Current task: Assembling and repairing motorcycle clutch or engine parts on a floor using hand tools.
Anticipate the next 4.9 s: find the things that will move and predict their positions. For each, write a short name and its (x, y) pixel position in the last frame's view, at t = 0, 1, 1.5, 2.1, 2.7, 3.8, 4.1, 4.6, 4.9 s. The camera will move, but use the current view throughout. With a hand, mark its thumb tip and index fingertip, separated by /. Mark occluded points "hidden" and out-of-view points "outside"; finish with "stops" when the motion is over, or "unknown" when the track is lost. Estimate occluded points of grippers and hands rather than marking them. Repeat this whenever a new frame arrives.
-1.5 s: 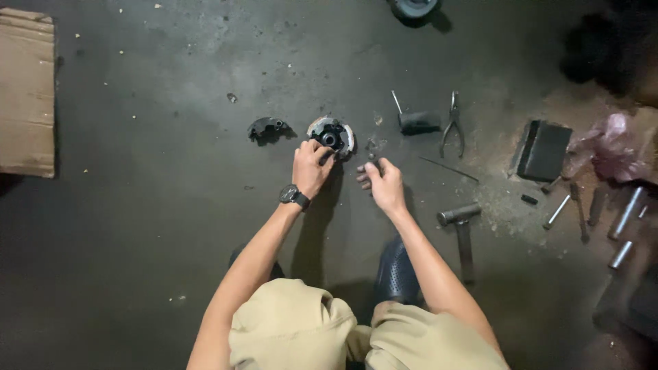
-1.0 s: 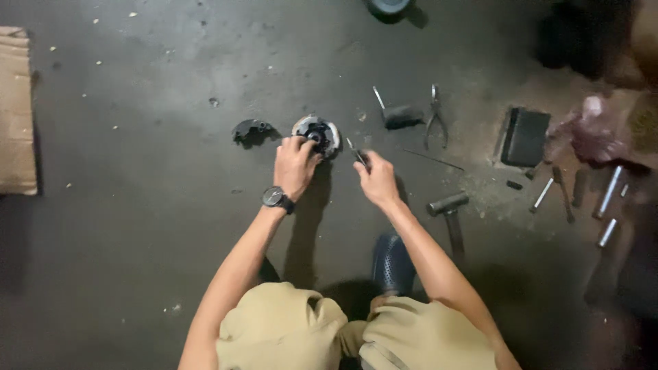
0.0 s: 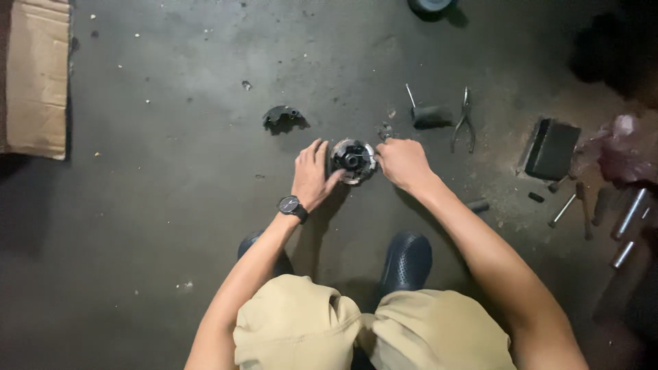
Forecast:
thin metal hook rod: (372, 153) (346, 158) (346, 167) (363, 159) (383, 149) (354, 164) (352, 161) (364, 158) (371, 156)
left hand: (342, 173)/(325, 140) (340, 163)/(333, 141) (339, 162)/(332, 144) (337, 151)/(331, 151) (356, 180)/(346, 135) (346, 160)/(340, 143) (344, 158)/(340, 145) (344, 148)/(341, 141) (347, 154)/(343, 142)
right hand: (375, 159)/(383, 157) (359, 159)/(364, 155) (354, 177)/(353, 180) (337, 160)/(338, 157) (395, 156)/(402, 154) (362, 176)/(359, 178) (362, 172)/(361, 173) (353, 156)/(355, 156) (380, 148)/(380, 146)

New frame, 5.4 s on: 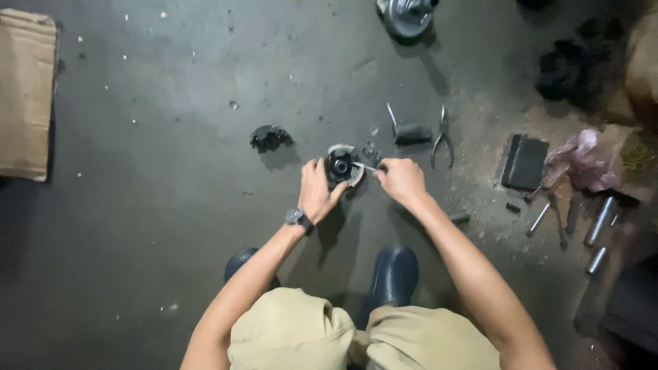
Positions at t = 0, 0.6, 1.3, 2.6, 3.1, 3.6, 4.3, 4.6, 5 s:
round clutch assembly with pale shoe linings: (343, 166) (346, 172) (348, 171) (346, 175) (347, 174) (339, 184) (347, 173) (325, 167) (333, 166)
short steel pliers: (372, 153) (372, 153) (372, 153) (372, 153) (372, 153) (372, 153) (372, 153) (370, 173) (381, 188)
thin metal hook rod: (366, 166) (361, 168) (358, 168) (341, 180) (338, 177) (372, 176) (426, 174) stops
left hand: (346, 184)/(323, 156) (330, 188)/(322, 168) (311, 188)/(308, 184) (334, 177)/(327, 158) (333, 175)/(325, 163) (331, 166)/(327, 160) (343, 202)/(350, 152) (327, 196)/(311, 147) (334, 194)/(328, 144)
right hand: (376, 173)/(380, 169) (370, 169)/(375, 166) (367, 169)/(372, 164) (354, 187)/(355, 187) (350, 188)/(349, 187) (338, 172)/(339, 170) (381, 173)/(394, 154) (372, 185)/(383, 178) (378, 189)/(381, 178)

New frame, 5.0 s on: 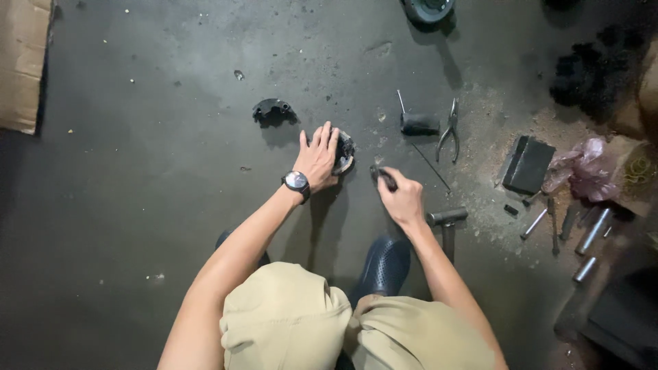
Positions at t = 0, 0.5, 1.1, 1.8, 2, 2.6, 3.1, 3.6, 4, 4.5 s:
short steel pliers: (383, 178) (366, 154) (365, 152) (360, 152) (373, 147) (380, 138) (368, 158) (380, 174) (440, 170) (519, 165)
left hand: (335, 180)/(334, 128) (344, 169)/(330, 127) (340, 170)/(331, 129) (340, 169)/(322, 123) (338, 170)/(322, 128) (339, 169)/(325, 125) (336, 172)/(324, 127) (335, 190)/(335, 154) (337, 196)/(339, 166) (340, 204)/(341, 176)
right hand: (381, 178)/(384, 167) (368, 145)/(364, 140) (370, 148)/(366, 143) (361, 141)/(357, 137) (371, 146)/(365, 141) (379, 143)/(374, 135) (358, 151)/(355, 152) (368, 177)/(368, 182) (466, 159)/(492, 143) (416, 142)/(426, 126)

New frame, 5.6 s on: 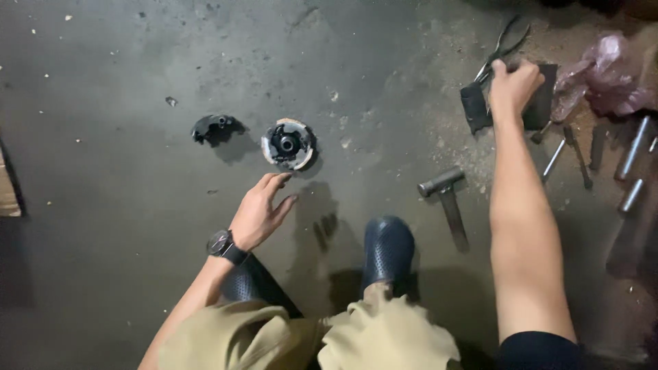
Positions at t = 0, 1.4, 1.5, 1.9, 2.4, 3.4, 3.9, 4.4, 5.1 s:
long-nose pliers: (501, 49) (519, 47) (529, 44) (604, 39) (499, 39) (497, 62) (491, 84) stops
pick tool with thick dark handle: (475, 106) (525, 73) (505, 69) (505, 69) (477, 52) (456, 110) stops
metal hammer: (447, 199) (447, 199) (447, 199) (447, 199) (447, 199) (447, 199) (447, 199) (447, 199) (432, 80)
left hand: (294, 200)/(287, 176) (292, 198)/(289, 180) (294, 197)/(290, 180) (296, 202)/(294, 185) (328, 211)/(332, 194) (323, 208)/(326, 186) (318, 180)/(318, 160) (288, 191)/(288, 176) (251, 194)/(251, 182)
right hand: (497, 63)/(519, 62) (516, 47)/(522, 48) (531, 44)/(538, 45) (606, 45)/(618, 31) (441, 83)/(453, 75) (492, 68)/(493, 54) (473, 74)/(490, 62) (441, 166)/(470, 152) (434, 95)/(447, 77)

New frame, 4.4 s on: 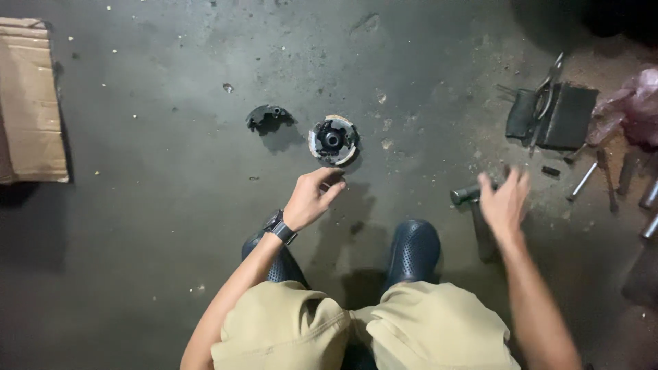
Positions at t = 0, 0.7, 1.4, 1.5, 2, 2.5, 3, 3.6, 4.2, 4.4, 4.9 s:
stack of dark curved clutch shoes: (268, 117) (268, 117) hidden hidden hidden hidden hidden hidden (638, 156) (609, 159) (601, 87)
metal hammer: (474, 203) (485, 93) (381, 36) (381, 36) (381, 36) (381, 36) (381, 36) (381, 36) (632, 151) (614, 129) (614, 129)
left hand: (343, 184)/(343, 171) (305, 184)/(304, 172) (225, 118)/(225, 111) (207, 119)/(207, 113) unknown
right hand: (482, 177)/(512, 166) (482, 108)/(498, 92) (278, 107)/(274, 79) (257, 116)/(254, 78) unknown

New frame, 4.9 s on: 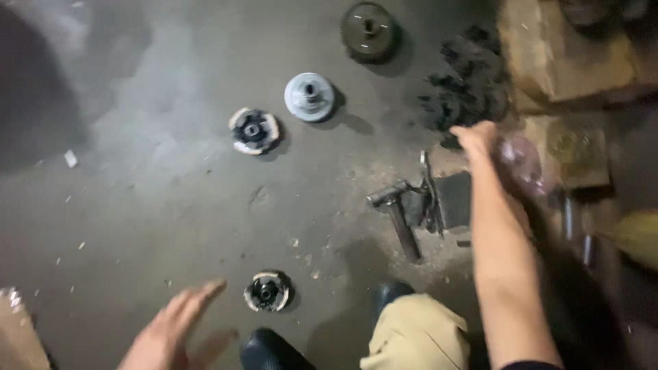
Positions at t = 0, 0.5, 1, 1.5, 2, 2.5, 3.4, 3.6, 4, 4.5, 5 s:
round clutch assembly with pale shoe linings: (267, 292) (305, 251) (281, 232) outside hidden hidden outside outside outside outside hidden
stack of dark curved clutch shoes: (455, 137) (449, 118) hidden hidden hidden hidden hidden hidden hidden hidden hidden
left hand: (226, 339)/(217, 284) (303, 269)/(313, 239) (290, 252)/(278, 204) outside unknown
right hand: (452, 129)/(472, 131) (436, 129)/(449, 110) (332, 183)/(325, 162) outside unknown

